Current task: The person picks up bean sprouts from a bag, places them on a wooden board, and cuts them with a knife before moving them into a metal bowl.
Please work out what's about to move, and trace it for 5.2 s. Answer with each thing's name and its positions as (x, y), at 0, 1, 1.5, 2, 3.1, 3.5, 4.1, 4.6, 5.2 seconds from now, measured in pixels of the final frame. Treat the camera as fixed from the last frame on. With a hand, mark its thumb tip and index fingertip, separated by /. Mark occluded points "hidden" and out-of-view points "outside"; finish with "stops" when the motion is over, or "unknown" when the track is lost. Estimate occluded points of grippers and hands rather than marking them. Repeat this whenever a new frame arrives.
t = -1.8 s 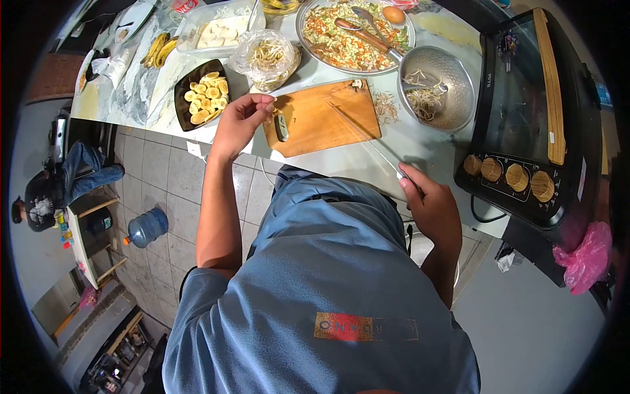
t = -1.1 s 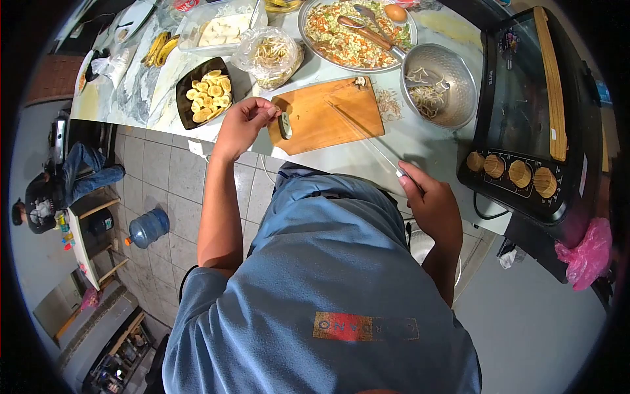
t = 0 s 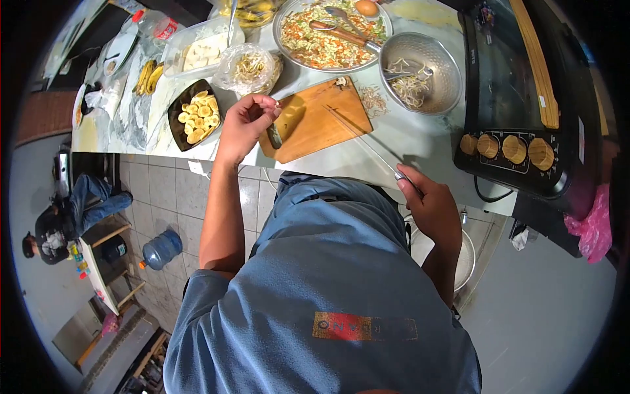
long kitchen knife: (375, 154) (406, 165) (400, 152) (400, 140) (407, 140) (387, 139) (375, 121) (381, 120) (386, 120)
single bean sprout: (279, 103) (408, 61) hidden hidden hidden hidden hidden hidden hidden
left hand: (275, 113)/(274, 106) (402, 65)/(403, 57) (308, 95)/(309, 85) (275, 122)/(274, 115) (302, 97)/(300, 95) (246, 64)/(243, 60) (250, 77)/(242, 61) (254, 73)/(248, 56) (251, 73)/(247, 67)
right hand: (401, 182)/(400, 170) (426, 207)/(425, 193) (419, 184)/(423, 175) (421, 171)/(420, 169) (425, 178)/(430, 169) (417, 173)/(418, 161) (412, 156)/(411, 142) stops

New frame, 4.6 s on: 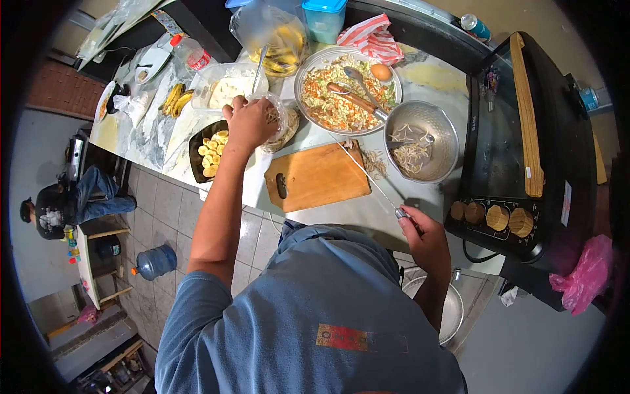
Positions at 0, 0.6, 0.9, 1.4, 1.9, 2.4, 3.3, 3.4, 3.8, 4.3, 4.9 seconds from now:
long kitchen knife: (378, 186) (383, 186) (383, 188) (382, 189) (381, 189) (382, 190) (377, 185) (377, 185) (375, 189) (366, 195) (370, 196)
small bunch of bean sprouts: hidden hidden hidden hidden hidden hidden (256, 110) (254, 109) (247, 115) (281, 179) (281, 175)
left hand: (272, 124)/(269, 107) (270, 124)/(267, 117) (266, 114)/(262, 110) (258, 103)/(258, 104) (274, 129)/(269, 118) (271, 129)/(268, 117) (260, 115)/(255, 106) (256, 114)/(252, 105) (250, 118)/(249, 113) (284, 184)/(282, 183) (281, 184)/(274, 170)
right hand: (402, 220)/(402, 207) (404, 221)/(404, 208) (405, 221)/(405, 208) (403, 222)/(403, 209) (403, 224)/(403, 211) (402, 221)/(402, 209) (399, 217)/(399, 205) (399, 217)/(400, 205) (397, 221)/(397, 209) (392, 228)/(391, 215) (393, 230)/(394, 217)

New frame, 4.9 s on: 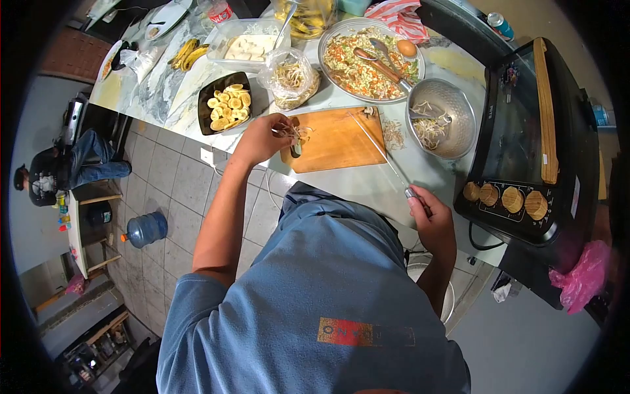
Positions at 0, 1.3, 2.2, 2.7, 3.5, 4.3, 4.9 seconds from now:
long kitchen knife: (389, 164) (401, 162) (384, 170) (386, 171) (385, 170) (422, 171) (429, 195)
single bean sprout: hidden (348, 134) (344, 131) (345, 131) (344, 132) (346, 130) (399, 103)
left hand: (295, 142)/(289, 128) (349, 137)/(337, 128) (341, 134)/(333, 135) (342, 133)/(334, 134) (341, 133)/(334, 134) (344, 134)/(338, 132) (392, 109)/(384, 106)
right hand: (410, 201)/(411, 187) (419, 200)/(420, 188) (403, 201)/(403, 194) (404, 202)/(404, 192) (402, 201)/(403, 191) (431, 203)/(433, 195) (436, 232)/(438, 223)

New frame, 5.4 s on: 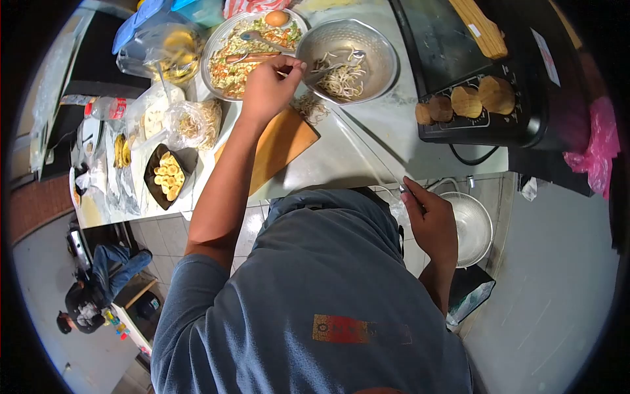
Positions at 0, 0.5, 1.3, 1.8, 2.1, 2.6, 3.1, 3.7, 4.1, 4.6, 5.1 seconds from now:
long kitchen knife: (379, 158) (331, 153) (323, 147) (325, 143) (323, 143) (313, 152) (313, 151) (312, 151) (313, 150) (321, 139) (349, 140)
single bean sprout: hidden hidden hidden (253, 133) (267, 129) (267, 130) (267, 130) (266, 130) (267, 130) (266, 131) (270, 128)
left hand: (302, 67)/(298, 67) (226, 136)/(225, 147) (236, 156)/(231, 153) (248, 141)/(242, 139) (263, 133)/(256, 135) (263, 137)/(259, 139) (263, 136)/(258, 137) (264, 137)/(258, 135) (263, 138)/(260, 135) (264, 137)/(258, 135) (268, 134)/(262, 137)
right hand: (405, 194)/(406, 179) (363, 179)/(362, 160) (356, 172)/(356, 155) (359, 169)/(360, 152) (356, 168)/(357, 154) (346, 174)/(345, 160) (344, 175)/(345, 161) (344, 174)/(344, 160) (344, 175)/(345, 161) (350, 167)/(351, 154) (374, 169)/(377, 154)

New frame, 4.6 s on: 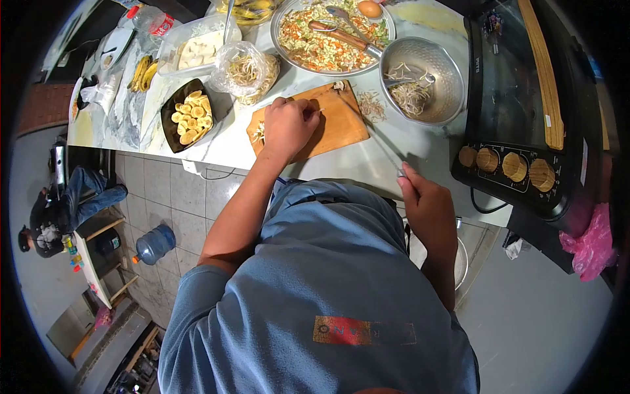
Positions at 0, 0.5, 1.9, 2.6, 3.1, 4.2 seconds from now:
long kitchen knife: (382, 143) (405, 155) (410, 173) (409, 171) (382, 158) (362, 143)
left hand: (316, 115)/(310, 111) (322, 115)/(314, 115) (361, 93)/(364, 85) (370, 84)/(362, 80) (293, 89)/(285, 96) (263, 120)/(260, 116)
right hand: (401, 180)/(402, 168) (420, 190)/(423, 177) (426, 218)/(430, 206) (426, 218)/(429, 204) (405, 195)/(407, 180) (392, 174)/(392, 158)

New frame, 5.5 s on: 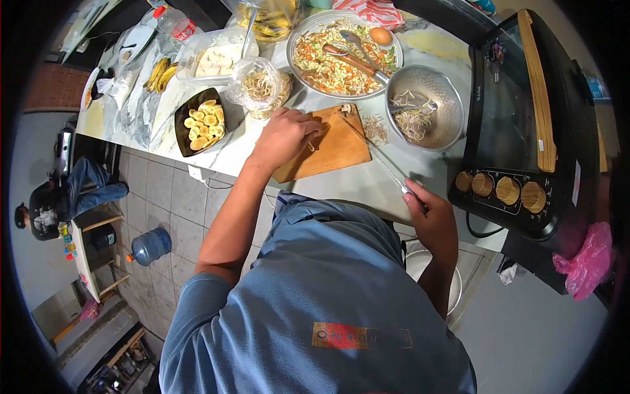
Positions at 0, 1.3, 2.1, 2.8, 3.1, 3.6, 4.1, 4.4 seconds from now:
long kitchen knife: (385, 164) (360, 165) (406, 170) (415, 199) (404, 191) (383, 176) stops
single bean sprout: (311, 146) (319, 135) (321, 134) (418, 99) hidden hidden hidden hidden
single bean sprout: hidden hidden hidden hidden hidden hidden (313, 125) (328, 132)
left hand: (314, 136)/(319, 129) (319, 141)/(309, 140) (316, 139)/(308, 139) (417, 102)/(405, 94) (345, 83)/(335, 85) (289, 129)/(283, 126) (309, 131)/(302, 129) (323, 137)/(315, 133)
right hand: (407, 197)/(408, 181) (384, 196)/(384, 185) (419, 205)/(421, 192) (425, 242)/(428, 231) (418, 229)/(420, 218) (404, 210)/(405, 195) (405, 208)/(406, 196) (399, 207)/(400, 194)

